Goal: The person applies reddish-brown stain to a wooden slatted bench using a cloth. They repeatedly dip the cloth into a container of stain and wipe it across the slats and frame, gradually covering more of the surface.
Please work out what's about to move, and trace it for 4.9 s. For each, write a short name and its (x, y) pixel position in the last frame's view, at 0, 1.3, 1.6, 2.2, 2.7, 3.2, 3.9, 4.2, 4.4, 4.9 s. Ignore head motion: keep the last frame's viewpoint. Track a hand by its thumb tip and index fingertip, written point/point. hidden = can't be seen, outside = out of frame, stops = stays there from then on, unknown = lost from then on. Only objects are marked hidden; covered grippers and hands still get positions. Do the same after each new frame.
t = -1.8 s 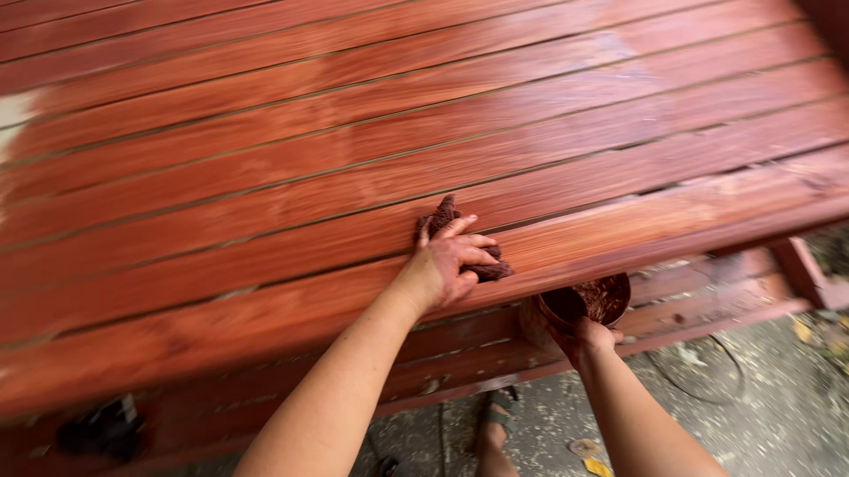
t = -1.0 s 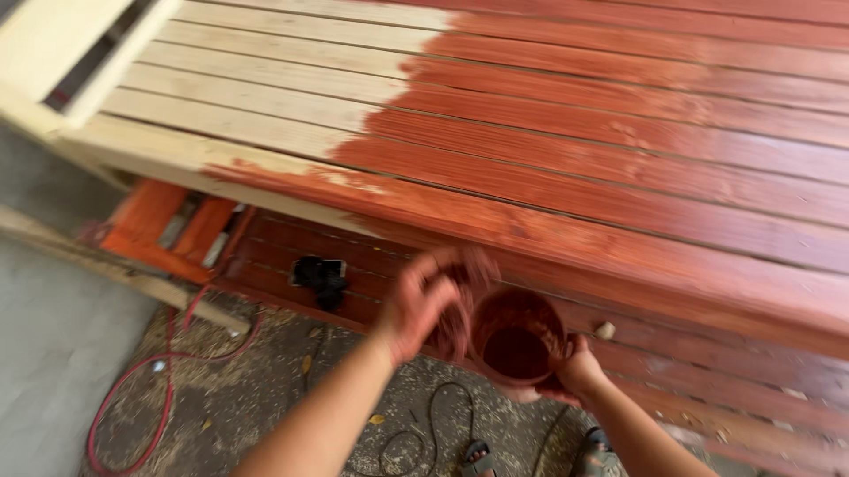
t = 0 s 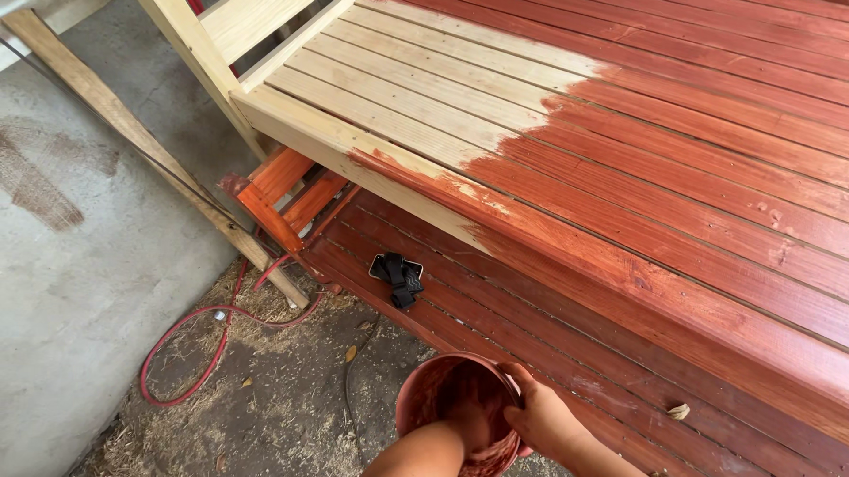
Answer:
stain-soaked cloth: hidden (479, 428) (479, 445) (493, 399) (512, 377) (521, 366) (527, 354) (537, 355) (542, 361) (515, 332)
round container of red-brown stain: (459, 412) (456, 396) (452, 409) (483, 367) (497, 340) (508, 338) (516, 345) (523, 345) (527, 348) (533, 335)
left hand: (487, 425)/(496, 404) (497, 424)/(502, 410) (506, 428)/(516, 428) (514, 385)/(518, 384) (523, 348)/(517, 343) (529, 348)/(514, 338) (520, 332)/(524, 333) (521, 343)/(521, 337) (531, 345)/(540, 337) (528, 312)/(526, 316)
right hand: (510, 414)/(499, 370) (504, 405)/(501, 366) (499, 415)/(496, 375) (525, 378)/(526, 345) (535, 362)/(541, 333) (547, 358)/(554, 331) (557, 358)/(559, 328) (562, 363)/(565, 336) (560, 365)/(564, 340) (523, 381)/(512, 367)

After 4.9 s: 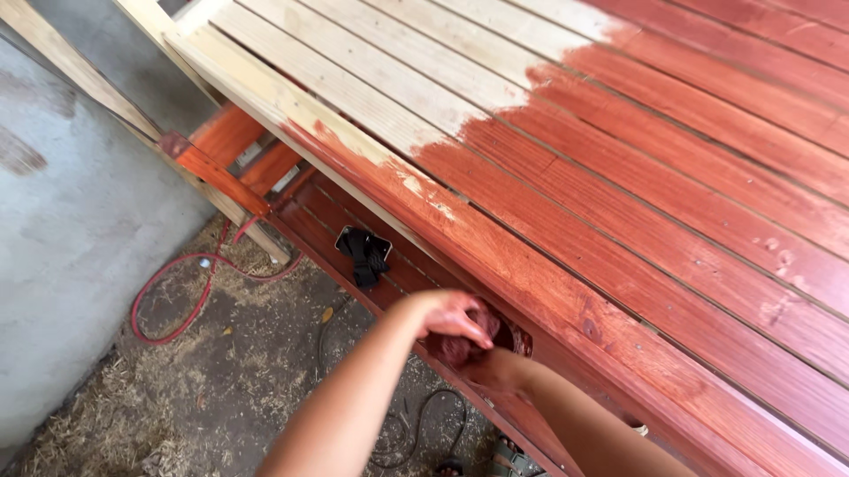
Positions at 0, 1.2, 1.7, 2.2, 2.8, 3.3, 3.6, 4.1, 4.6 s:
stain-soaked cloth: (467, 335) (445, 99) (535, 134) (346, 11) (575, 113) outside (556, 80) outside (547, 53)
round container of red-brown stain: (488, 339) (469, 314) stops
left hand: (482, 318)/(486, 316) (468, 126)/(452, 77) (542, 155)/(577, 127) (357, 14)/outside (570, 129)/(596, 101) outside (573, 107)/(583, 75) (465, 20)/outside (563, 64)/(571, 30)
right hand: (471, 384)/(465, 366) (568, 163)/(602, 148) (605, 171)/(625, 169) (574, 138)/(602, 137) (578, 146)/(613, 143) (567, 131)/(609, 124) (568, 137)/(608, 128) (568, 131)/(608, 124) (563, 132)/(603, 125)

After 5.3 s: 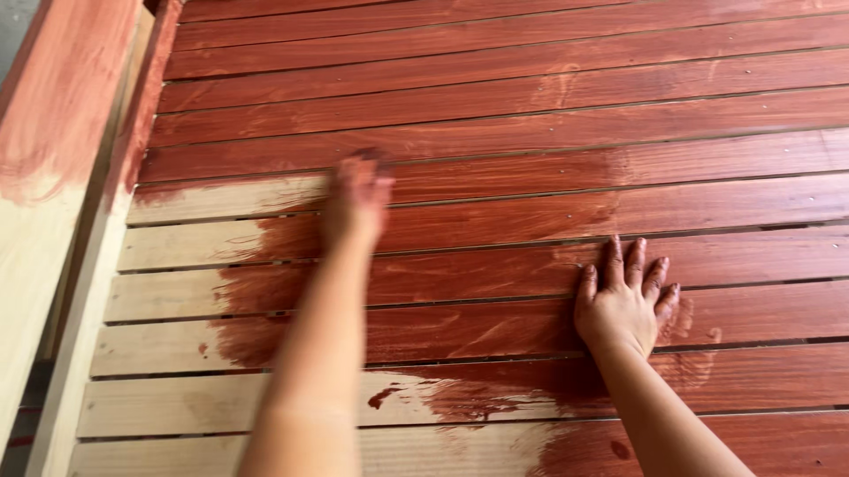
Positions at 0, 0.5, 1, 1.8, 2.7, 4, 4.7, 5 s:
stain-soaked cloth: (362, 176) (524, 212) (272, 289) (577, 340) (563, 376) (656, 458) (420, 441) (200, 445)
left hand: (384, 177)/(355, 159) (553, 218)/(543, 202) (298, 276)/(277, 262) (593, 344)/(586, 327) (603, 398)/(584, 362) outside outside/(420, 469) (198, 470)/(206, 420)
right hand: (589, 268)/(617, 235) (605, 265)/(626, 238) (610, 256)/(624, 233) (672, 271)/(654, 247) (627, 293)/(616, 266) (629, 304)/(621, 276) (517, 329)/(517, 301) (448, 369)/(451, 335)

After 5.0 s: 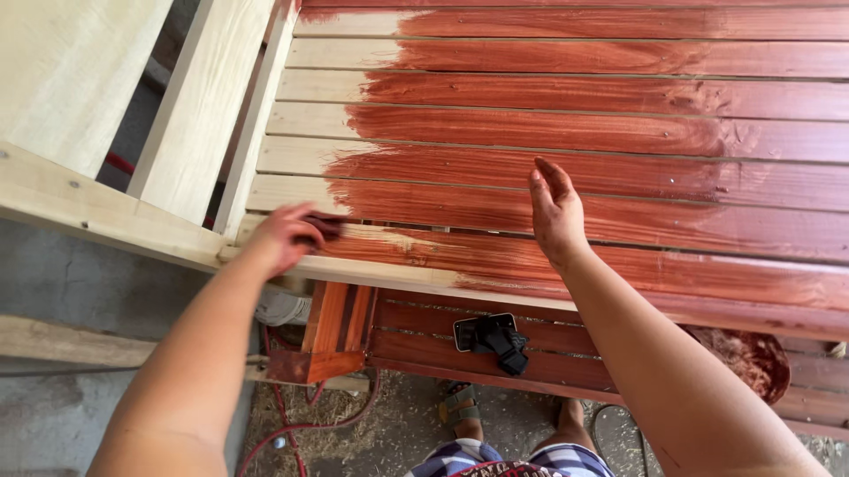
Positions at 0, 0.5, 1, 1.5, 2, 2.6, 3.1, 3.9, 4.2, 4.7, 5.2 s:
stain-soaked cloth: (318, 228) (467, 249) (784, 274) (779, 307) (450, 269) (311, 258) (681, 286) (430, 266) (262, 266) (330, 261) (605, 297)
left hand: (315, 245)/(324, 212) (454, 253)/(477, 236) outside (827, 344)/(837, 303) (462, 259)/(445, 272) (353, 242)/(320, 233) (706, 329)/(768, 303) (457, 271)/(441, 259) (277, 241)/(270, 239) (333, 241)/(288, 250) (630, 275)/(580, 269)
right hand: (534, 176)/(536, 161) (614, 216)/(617, 199) outside outside (624, 232)/(637, 215) (623, 235)/(623, 220) (809, 261)/(802, 246) (582, 225)/(577, 212) (526, 211)/(522, 199) (519, 211)/(511, 199) (635, 202)/(605, 203)

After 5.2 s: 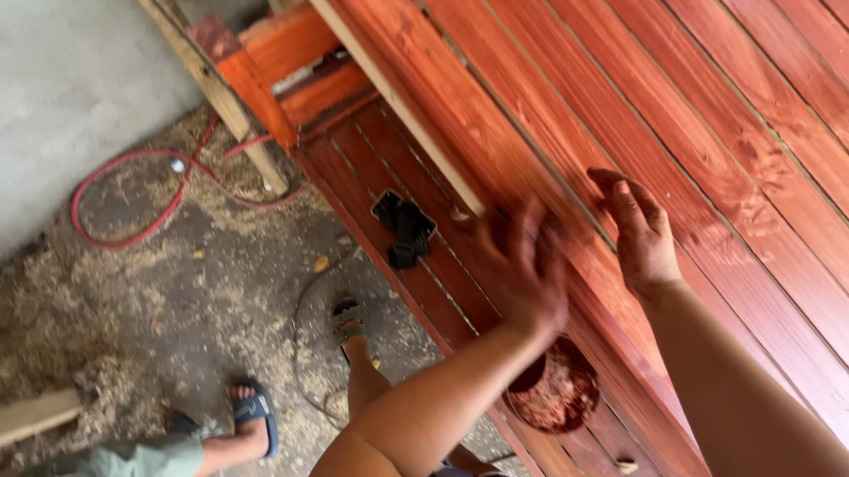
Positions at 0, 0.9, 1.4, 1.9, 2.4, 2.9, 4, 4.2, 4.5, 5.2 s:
stain-soaked cloth: (517, 238) (468, 160) (607, 355) (475, 195) (330, 28) (382, 55) outside outside outside (361, 25)
left hand: (554, 236)/(523, 201) (467, 174)/(437, 152) (615, 365)/(579, 320) (469, 191)/(447, 163) (310, 24)/(310, 13) (371, 54)/(355, 51) outside outside outside (358, 24)/(327, 14)
right hand: (621, 186)/(598, 173) (588, 228)/(551, 195) (585, 221)/(552, 193) (529, 159)/(514, 139) (399, 53)/(391, 31) (393, 48)/(387, 22) outside (376, 2)/outside outside outside

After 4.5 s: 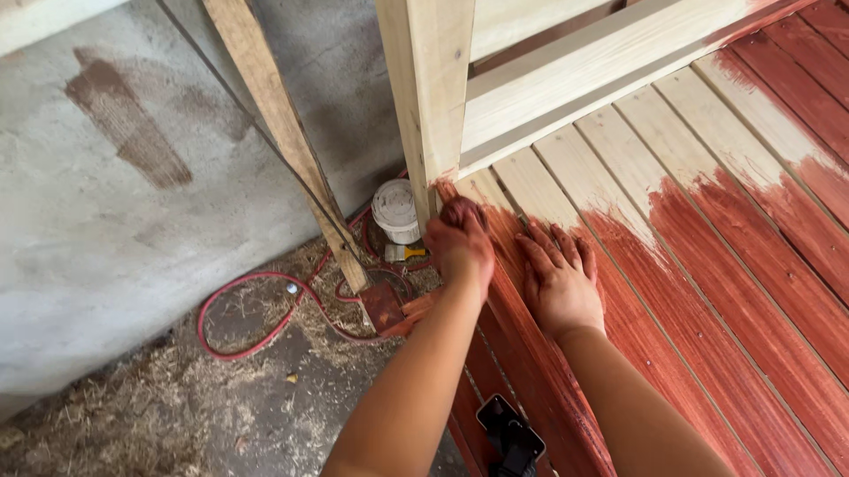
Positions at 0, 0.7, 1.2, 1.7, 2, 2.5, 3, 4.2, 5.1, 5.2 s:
stain-soaked cloth: (462, 215) (515, 293) (450, 218) (452, 215) (451, 219) (448, 233) (468, 244) (521, 332) (567, 277) (606, 330)
left hand: (469, 213)/(439, 220) (513, 295)/(481, 273) (457, 224)/(440, 211) (456, 213)/(457, 210) (448, 208)/(449, 215) (451, 221)/(451, 213) (476, 261)/(460, 247) (536, 337)/(503, 313) (604, 293)/(599, 255) (626, 367)/(630, 335)
right hand: (528, 266)/(522, 234) (538, 260)/(530, 232) (542, 260)/(536, 234) (546, 262)/(539, 236) (541, 262)/(535, 236) (539, 265)/(534, 237) (538, 263)/(532, 236) (572, 259)/(572, 238) (741, 393)/(749, 375) (752, 390)/(754, 371)

